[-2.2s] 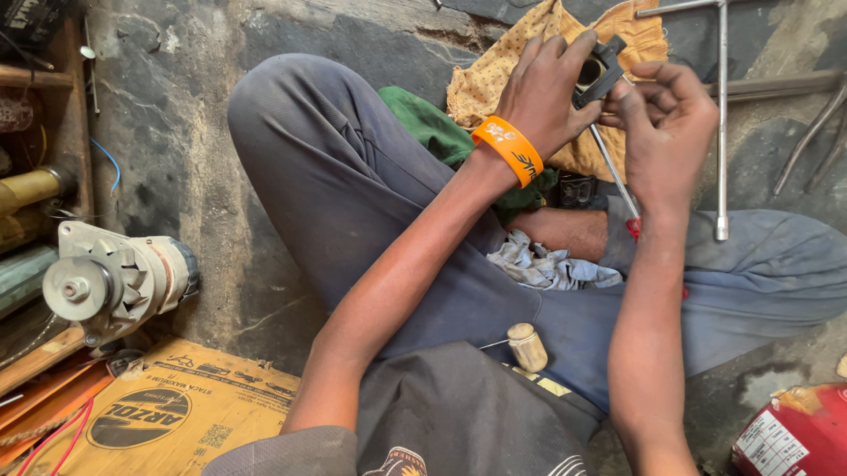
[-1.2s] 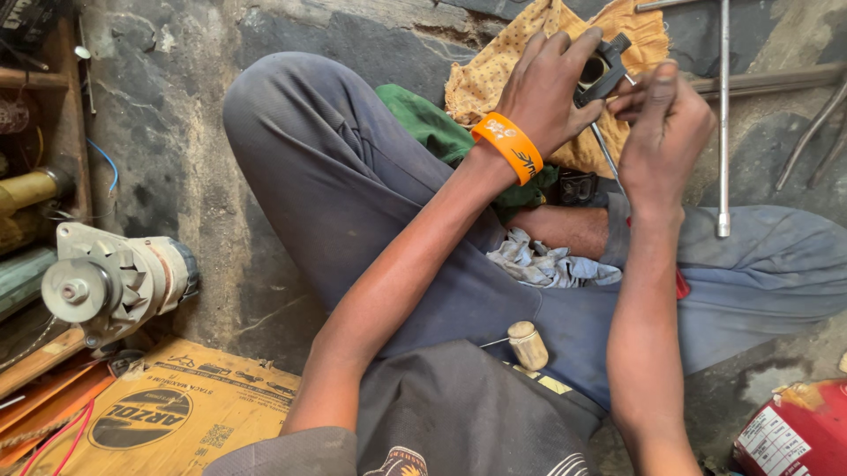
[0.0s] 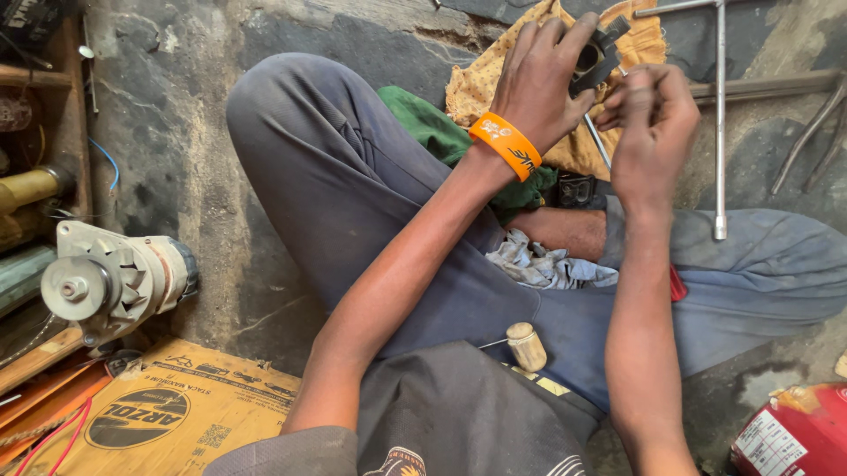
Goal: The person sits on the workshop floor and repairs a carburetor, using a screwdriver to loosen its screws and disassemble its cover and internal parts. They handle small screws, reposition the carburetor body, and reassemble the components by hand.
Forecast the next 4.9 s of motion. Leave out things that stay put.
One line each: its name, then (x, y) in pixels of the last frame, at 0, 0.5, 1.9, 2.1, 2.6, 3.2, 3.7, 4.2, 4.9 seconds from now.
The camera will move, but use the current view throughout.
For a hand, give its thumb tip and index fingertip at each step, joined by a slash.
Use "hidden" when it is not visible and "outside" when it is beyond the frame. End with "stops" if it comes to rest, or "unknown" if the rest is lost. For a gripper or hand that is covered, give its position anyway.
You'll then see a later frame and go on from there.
dark metal carburetor body: (597, 57) (605, 57) (588, 60) (585, 66) (613, 69) (590, 78) (599, 70) (597, 73) (591, 68)
left hand: (584, 89)/(591, 9) (578, 89)/(602, 14) (574, 89)/(590, 15) (577, 90)/(586, 18) (586, 87)/(634, 23) (585, 106)/(582, 57) (577, 95)/(615, 25) (579, 96)/(608, 25) (573, 94)/(594, 22)
right hand: (640, 73)/(620, 91) (627, 75)/(605, 105) (615, 85)/(607, 85) (611, 85)/(613, 83) (625, 93)/(613, 118) (621, 87)/(620, 94) (628, 88)/(618, 114) (621, 83)/(612, 117) (621, 84)/(622, 84)

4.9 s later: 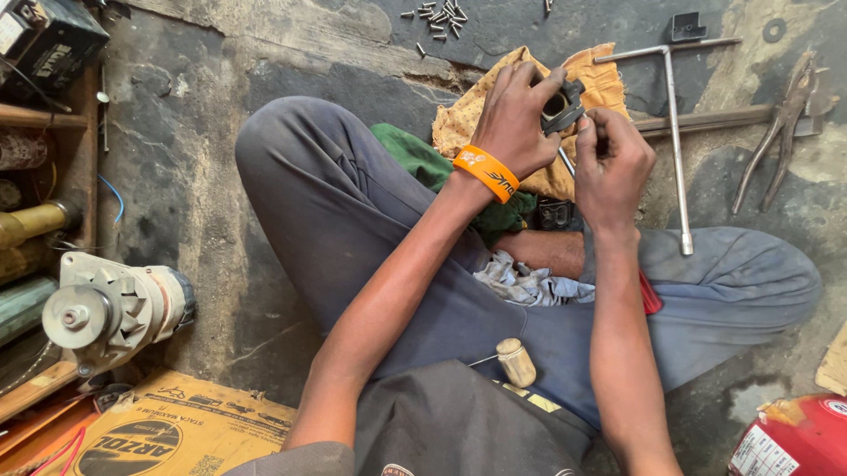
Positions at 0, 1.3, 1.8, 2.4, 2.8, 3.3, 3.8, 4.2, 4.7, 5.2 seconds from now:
dark metal carburetor body: (561, 106) (579, 100) (587, 96) (625, 145) (622, 152) (611, 150) (574, 151) (570, 162) (563, 159) (577, 112)
small silver screw: (584, 115) (594, 118) (597, 142) (601, 177) (601, 182) (597, 178) hidden hidden hidden (602, 128)
left hand: (547, 128)/(561, 67) (573, 126)/(583, 56) (573, 123)/(590, 54) (582, 178)/(631, 113) (581, 185)/(623, 115) (584, 186)/(609, 106) (593, 137)/(589, 92) (579, 120)/(573, 144) (578, 117)/(569, 145) (590, 141)/(589, 75)
right hand: (588, 119)/(590, 119) (594, 119)/(587, 126) (612, 112)/(604, 124) (606, 186)/(642, 121) (606, 188)/(643, 125) (605, 186)/(627, 121) (621, 121)/(598, 117) (612, 116)/(585, 139) (610, 110)/(586, 136) (612, 121)/(595, 88)

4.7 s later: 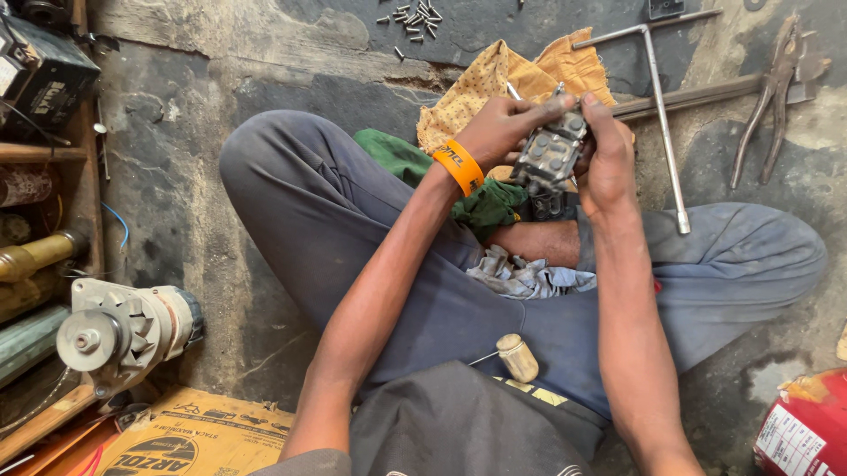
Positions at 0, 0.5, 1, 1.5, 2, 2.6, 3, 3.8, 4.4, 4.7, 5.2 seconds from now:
dark metal carburetor body: (552, 148) (560, 100) (556, 92) (541, 86) (527, 71) (528, 74) (532, 78) (531, 75) (533, 73) (528, 73) (528, 67)
long red-handled screwdriver: (576, 188) (576, 188) (574, 182) (655, 189) (647, 211) (659, 209) (663, 204) (650, 213) (627, 232) stops
small silver screw: hidden (586, 114) (570, 100) (554, 86) (538, 71) (544, 73) (544, 74) (554, 87) (555, 92) (549, 89) (547, 86)
left hand: (561, 104)/(557, 134) (576, 128)/(567, 62) (578, 113)/(556, 60) (560, 91)/(531, 67) (552, 69)/(511, 47) (549, 72)/(523, 66) (550, 78)/(527, 67) (540, 94)/(522, 37) (538, 93)/(528, 28) (535, 91)/(526, 26) (531, 87)/(530, 24)
right hand: (594, 95)/(573, 123) (595, 106)/(576, 75) (612, 268)/(634, 235) (698, 281)/(728, 250) (715, 314)/(747, 283) (727, 309)/(756, 278) (733, 299)/(759, 262) (753, 308)/(726, 294) (683, 331)/(671, 318) (685, 328)/(658, 318) (671, 340)/(687, 309)

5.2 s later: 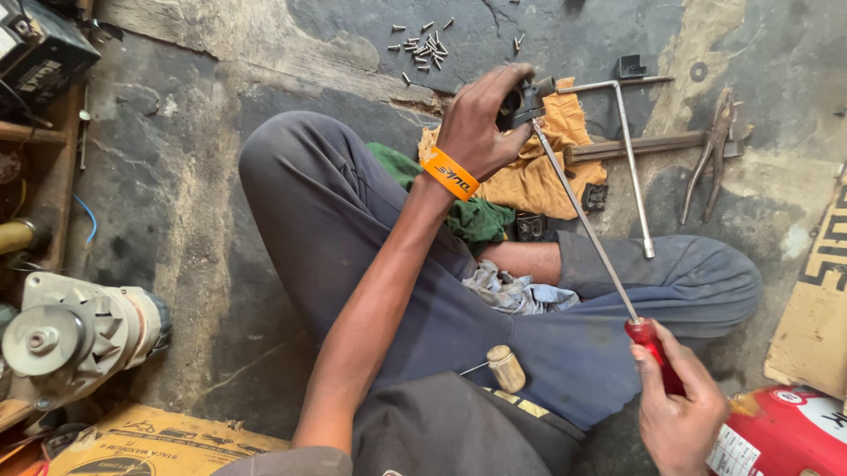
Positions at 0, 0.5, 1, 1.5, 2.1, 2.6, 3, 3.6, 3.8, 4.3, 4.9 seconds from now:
dark metal carburetor body: (524, 103) (525, 96) (520, 92) (523, 91) (516, 87) (509, 91) (517, 97) (506, 92) (504, 102) (514, 89) (549, 134)
long red-handled screwdriver: (601, 251) (585, 244) (578, 253) (569, 249) (555, 244) (566, 239) (554, 262) (526, 246) (532, 248) (581, 146) (556, 121)
left hand: (525, 120)/(529, 67) (528, 116)/(528, 62) (537, 112)/(535, 61) (538, 112)/(539, 56) (534, 107)/(535, 54) (524, 107)/(518, 57) (528, 121)/(528, 63) (519, 114)/(524, 65) (520, 123)/(528, 71) (533, 115)/(522, 40) (567, 118)/(552, 108)
right hand: (638, 355)/(650, 326) (608, 353)/(627, 332) (609, 365)/(608, 344) (622, 342)/(580, 347) (604, 334)/(568, 336) (589, 339)/(598, 316) (580, 351)/(552, 351) (553, 321)/(539, 306) (564, 309)/(545, 298) (587, 211)/(604, 194) (573, 144)/(563, 124)

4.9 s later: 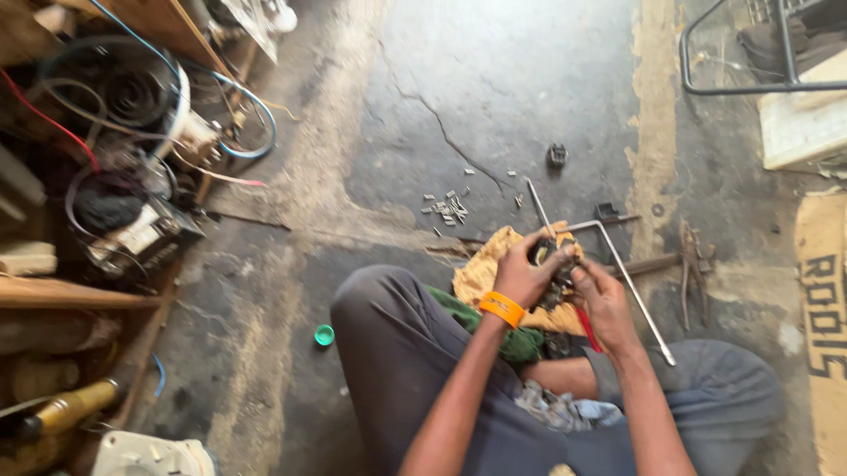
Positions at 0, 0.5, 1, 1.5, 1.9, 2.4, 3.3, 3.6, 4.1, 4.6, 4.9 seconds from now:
dark metal carburetor body: (556, 264) (545, 291) (438, 223) (430, 214) (465, 219) (528, 266) (521, 283) (523, 283) (525, 277) stops
left hand: (571, 252)/(554, 245) (561, 286)/(541, 267) (419, 199)/(420, 196) (385, 209)/(391, 190) (432, 196)/(448, 193) (544, 265)/(527, 250) (519, 240)/(532, 256) (522, 251)/(526, 254) (523, 249)/(526, 244) stops
right hand: (578, 271)/(564, 255) (569, 282)/(555, 280) (554, 288)/(543, 284) (448, 239)/(451, 229) (455, 246)/(454, 228) (560, 271)/(558, 266) (558, 263)/(554, 258) (559, 264)/(556, 258) (560, 262)/(557, 256) stops

